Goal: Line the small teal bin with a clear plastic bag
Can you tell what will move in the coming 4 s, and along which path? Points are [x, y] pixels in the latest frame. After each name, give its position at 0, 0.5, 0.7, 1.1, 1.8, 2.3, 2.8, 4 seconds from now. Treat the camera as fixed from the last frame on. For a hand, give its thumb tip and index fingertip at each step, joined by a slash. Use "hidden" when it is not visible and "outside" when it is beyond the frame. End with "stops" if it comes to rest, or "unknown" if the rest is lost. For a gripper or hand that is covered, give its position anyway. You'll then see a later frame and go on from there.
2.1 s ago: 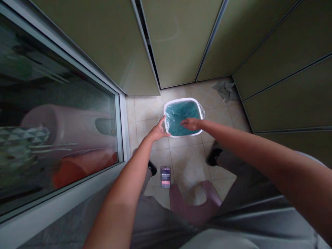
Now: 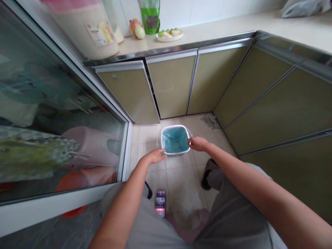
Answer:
clear plastic bag: [175, 140] [175, 140] [175, 140] [175, 140] [175, 140] [175, 140] [176, 140] [179, 169]
white hinged bin rim: [175, 140] [174, 139] [174, 138] [167, 131] [167, 112] [168, 112] [175, 140] [175, 140]
left hand: [166, 157]/[166, 152] [170, 163]/[170, 156] [170, 162]/[171, 156] [165, 161]/[165, 156] [165, 154]/[165, 151] [162, 145]/[162, 146] [161, 144]/[156, 142] [134, 179]/[139, 173]
right hand: [189, 145]/[188, 145] [186, 152]/[185, 151] [186, 152]/[185, 152] [185, 136]/[184, 136] [182, 101]/[184, 105] [188, 105]/[188, 107] [191, 135]/[191, 135] [240, 158]/[229, 155]

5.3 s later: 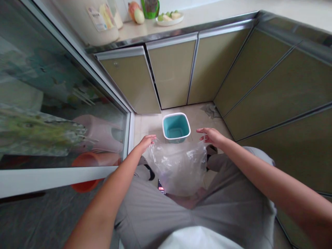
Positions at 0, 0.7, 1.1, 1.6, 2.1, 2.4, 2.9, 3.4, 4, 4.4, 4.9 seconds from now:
clear plastic bag: [179, 166] [175, 152] [176, 146] [177, 149] stops
white hinged bin rim: [176, 126] [176, 126] [176, 126] [176, 126] [176, 126] [176, 126] [176, 126] [176, 125] [171, 114] [170, 102] [170, 101]
left hand: [157, 138]/[157, 136] [157, 132]/[157, 130] [157, 128]/[155, 130] [166, 141]/[161, 144] [94, 68]/[128, 99] [136, 71]/[148, 89] [155, 122]/[150, 126] [161, 138]/[159, 140] [161, 135]/[161, 135] [162, 134]/[162, 132] [161, 133]/[161, 131]
right hand: [199, 131]/[197, 130] [191, 131]/[191, 131] [195, 124]/[194, 122] [188, 136]/[192, 138] [268, 11]/[229, 79] [202, 61]/[197, 84] [189, 118]/[194, 123] [185, 137]/[184, 137] [183, 117]/[183, 117] [179, 93]/[180, 95] [185, 90]/[187, 89]

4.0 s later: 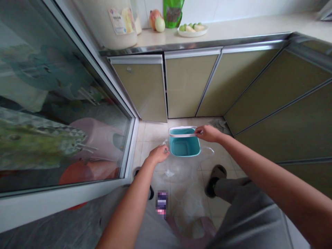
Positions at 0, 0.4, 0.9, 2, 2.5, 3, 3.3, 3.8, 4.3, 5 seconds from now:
clear plastic bag: [184, 170] [184, 170] [184, 170] [188, 175] hidden [207, 222] [211, 214] [198, 150] [197, 144] [194, 136]
white hinged bin rim: [184, 131] [183, 117] stops
left hand: [168, 153]/[168, 151] [169, 150]/[168, 147] [167, 148]/[167, 145] [164, 157]/[162, 162] unknown
right hand: [197, 135]/[195, 135] [194, 108]/[194, 109] [201, 106]/[202, 104] [221, 154]/[220, 156] unknown

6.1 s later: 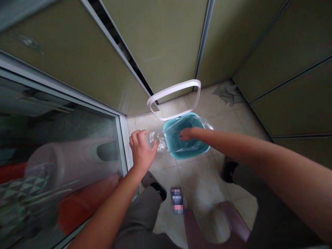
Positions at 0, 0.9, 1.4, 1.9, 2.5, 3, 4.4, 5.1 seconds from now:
clear plastic bag: [183, 138] [188, 144] [188, 143] [186, 141] [185, 142] [187, 139] [187, 136] [186, 135]
white hinged bin rim: [174, 100] [174, 100] [174, 100] [174, 100] [185, 134] [177, 111] [170, 101] [170, 101]
left hand: [155, 141]/[151, 133] [166, 157]/[169, 156] [166, 163]/[168, 165] [167, 155]/[168, 154] [163, 141]/[164, 139] [162, 138]/[163, 137] [160, 130]/[162, 133] [161, 125]/[162, 125]
right hand: [181, 139]/[182, 140] [214, 143]/[208, 138] [218, 151]/[216, 152] [213, 141]/[209, 140] [200, 131]/[198, 124] [196, 104]/[200, 106] [199, 117]/[199, 118] [194, 113]/[194, 114]

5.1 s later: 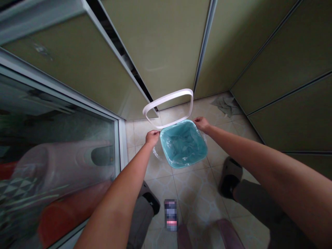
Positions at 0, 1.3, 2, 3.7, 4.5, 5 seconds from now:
white hinged bin rim: [169, 109] [172, 117] [178, 150] [180, 146] stops
left hand: [159, 132]/[160, 133] [152, 132]/[155, 128] [164, 159]/[161, 144] [165, 166]/[159, 143] stops
right hand: [192, 122]/[192, 123] [201, 123]/[197, 115] [200, 155]/[198, 143] [169, 161]/[171, 157] [175, 154]/[176, 151] [174, 151]/[177, 147]

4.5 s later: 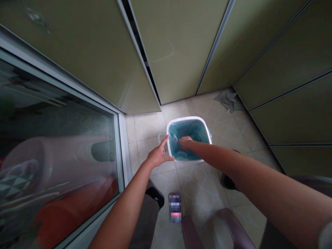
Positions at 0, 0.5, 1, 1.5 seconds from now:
white hinged bin rim: [189, 139] [189, 137] [189, 141] [196, 152]
left hand: [174, 159]/[166, 136] [175, 158]/[166, 136] [176, 160]/[170, 139] [188, 172]/[181, 179]
right hand: [180, 148]/[181, 145] [178, 144]/[182, 141] [205, 165]/[203, 164] [230, 171]/[231, 177]

